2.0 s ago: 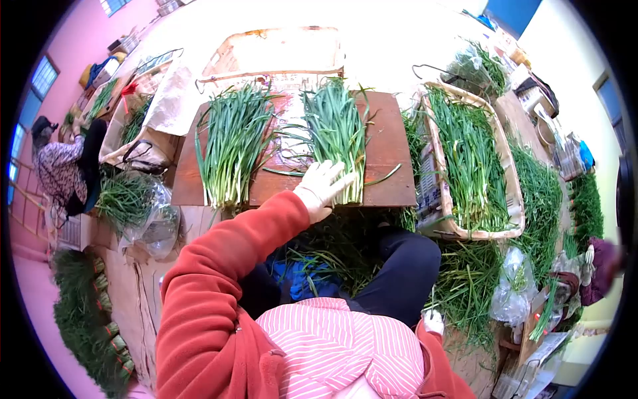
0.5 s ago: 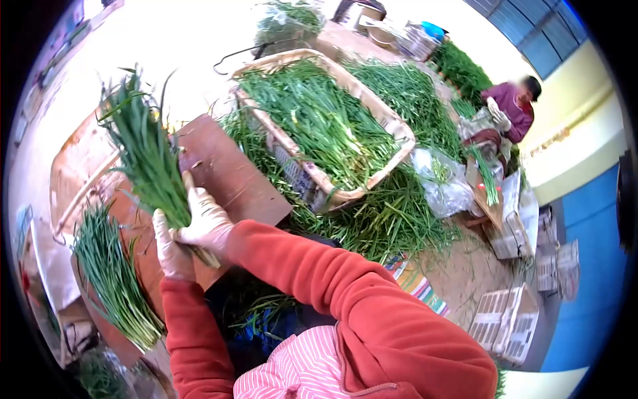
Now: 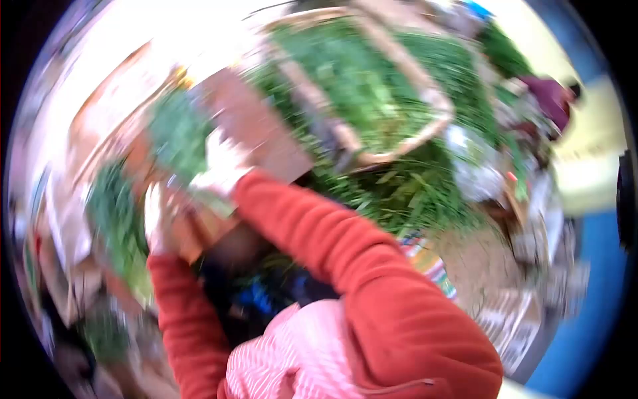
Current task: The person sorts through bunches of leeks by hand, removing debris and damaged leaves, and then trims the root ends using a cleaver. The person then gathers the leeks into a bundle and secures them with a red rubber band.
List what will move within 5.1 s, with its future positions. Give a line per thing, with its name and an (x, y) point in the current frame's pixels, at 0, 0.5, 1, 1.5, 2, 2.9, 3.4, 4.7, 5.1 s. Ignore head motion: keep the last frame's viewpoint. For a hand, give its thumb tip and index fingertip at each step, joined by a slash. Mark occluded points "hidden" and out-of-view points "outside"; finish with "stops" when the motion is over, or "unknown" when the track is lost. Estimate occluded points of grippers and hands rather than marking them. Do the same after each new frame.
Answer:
large bunch of leeks: (120, 224) (120, 224) (130, 242) (124, 249) (116, 249) (121, 239) hidden (118, 243) (114, 243)
left hand: (163, 201)/(156, 185) (106, 283)/(105, 279) (108, 266)/(107, 258) (118, 265)/(104, 261) (116, 265)/(103, 265) (133, 261)/(105, 260) unknown
right hand: (198, 182)/(227, 131) (147, 247)/(144, 219) (112, 261)/(123, 228) (130, 290)/(113, 253) (136, 300)/(111, 270) (142, 287)/(150, 281) (142, 290)/(147, 288) (138, 257)/(138, 249) (159, 271)/(151, 262)

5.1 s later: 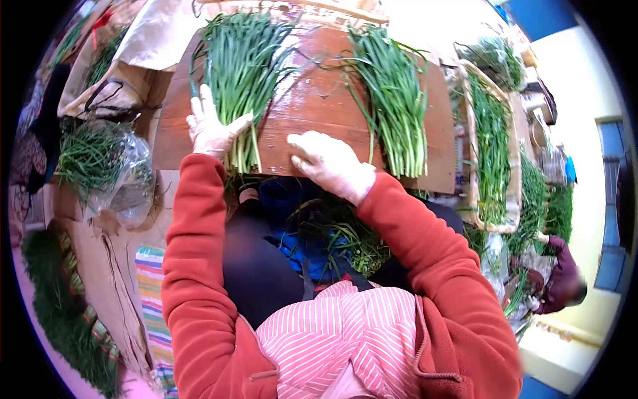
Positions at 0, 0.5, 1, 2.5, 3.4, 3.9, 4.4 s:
small handful of leeks: hidden hidden (349, 125) (317, 97) (314, 96) (332, 91) (363, 103)
left hand: (249, 119)/(201, 88) (384, 147)/(380, 150) (361, 151)/(356, 152) (333, 106)/(347, 96) (326, 133)/(308, 129) (333, 130)/(328, 130) (367, 139)/(368, 142)
right hand: (297, 159)/(293, 142) (397, 170)/(400, 167) (351, 196)/(354, 191) (426, 146)/(422, 141) (422, 142)/(419, 142) (420, 146)/(422, 151) (388, 168)/(384, 171)

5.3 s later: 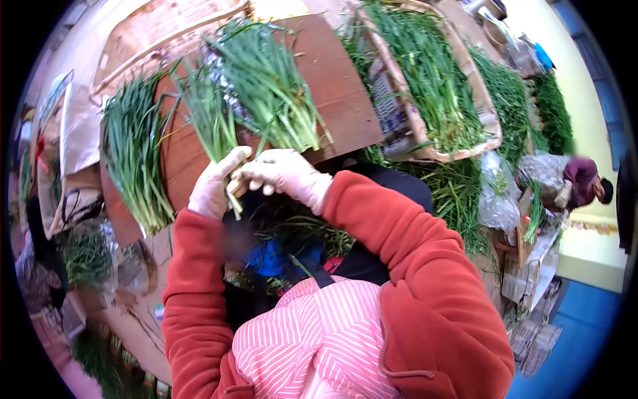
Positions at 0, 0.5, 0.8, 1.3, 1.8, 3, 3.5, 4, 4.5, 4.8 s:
small handful of leeks: (214, 125) (166, 142) (190, 140) (234, 127) (243, 114) (141, 144) (209, 141) (216, 132) (209, 140) (215, 138)
left hand: (238, 150)/(245, 162) (185, 156)/(193, 153) (209, 157)/(217, 156) (225, 143)/(229, 171) (240, 143)/(251, 134) (171, 155)/(183, 146) (243, 165)/(250, 162) (241, 163)/(243, 160) (240, 169)/(249, 166) (242, 171)/(254, 177)
right hand: (245, 170)/(250, 181) (300, 260)/(304, 247) (274, 140)/(286, 136) (258, 173)/(261, 168) (275, 158)/(274, 157) (278, 156)/(290, 146) (248, 195)/(256, 199) (256, 176)/(253, 189) (244, 186)/(254, 202) (241, 194)/(257, 204)

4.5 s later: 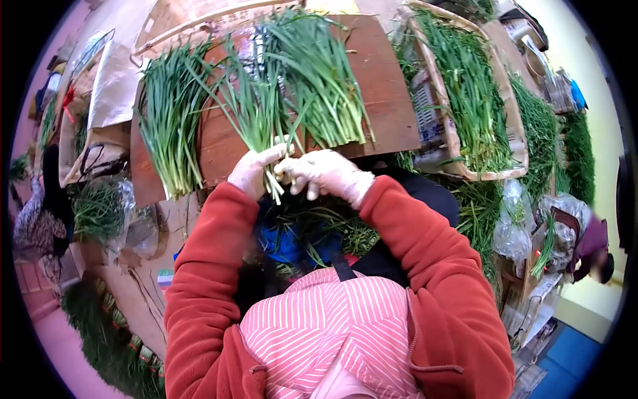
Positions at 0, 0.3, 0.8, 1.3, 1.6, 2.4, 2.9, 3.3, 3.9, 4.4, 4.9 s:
small handful of leeks: (256, 115) (263, 114) (210, 109) (236, 111) (237, 108) (231, 100) (240, 114) (228, 120) (163, 95) (198, 99) (158, 123)
left hand: (283, 148)/(291, 147) (284, 150)/(294, 158) (235, 124)/(244, 118) (260, 141)/(266, 143) (267, 143)/(270, 145) (269, 142)/(269, 133) (280, 150)/(289, 149) (252, 132)/(266, 122) (218, 103)/(223, 104) (244, 105)/(253, 110) (175, 115)/(168, 110)
right hand: (286, 164)/(290, 183) (281, 172)/(294, 185) (314, 239)/(313, 233) (301, 157)/(312, 154) (297, 160)/(313, 158) (284, 170)/(289, 179) (263, 178)/(272, 194) (266, 211)/(280, 223) (285, 136)/(288, 136) (266, 155)/(268, 119) (252, 185)/(248, 181)

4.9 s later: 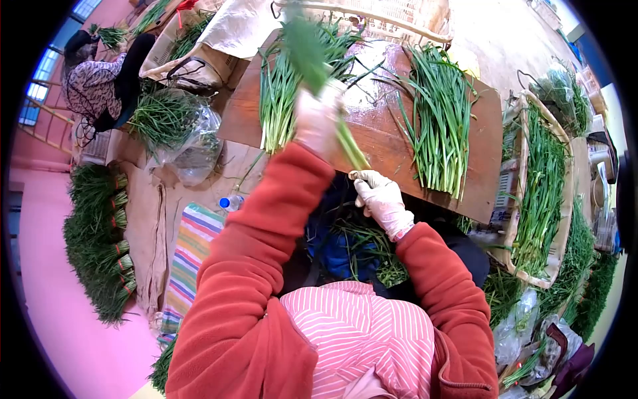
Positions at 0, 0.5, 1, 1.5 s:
small handful of leeks: (317, 80) (245, 81) (264, 85) hidden
left hand: (340, 85)/(331, 75) (257, 91)/(253, 87) (268, 75)/(258, 78) (267, 77)/(270, 79)
right hand: (357, 182)/(353, 176) (386, 167)/(382, 157) (393, 167)/(389, 156) (457, 150)/(459, 141)

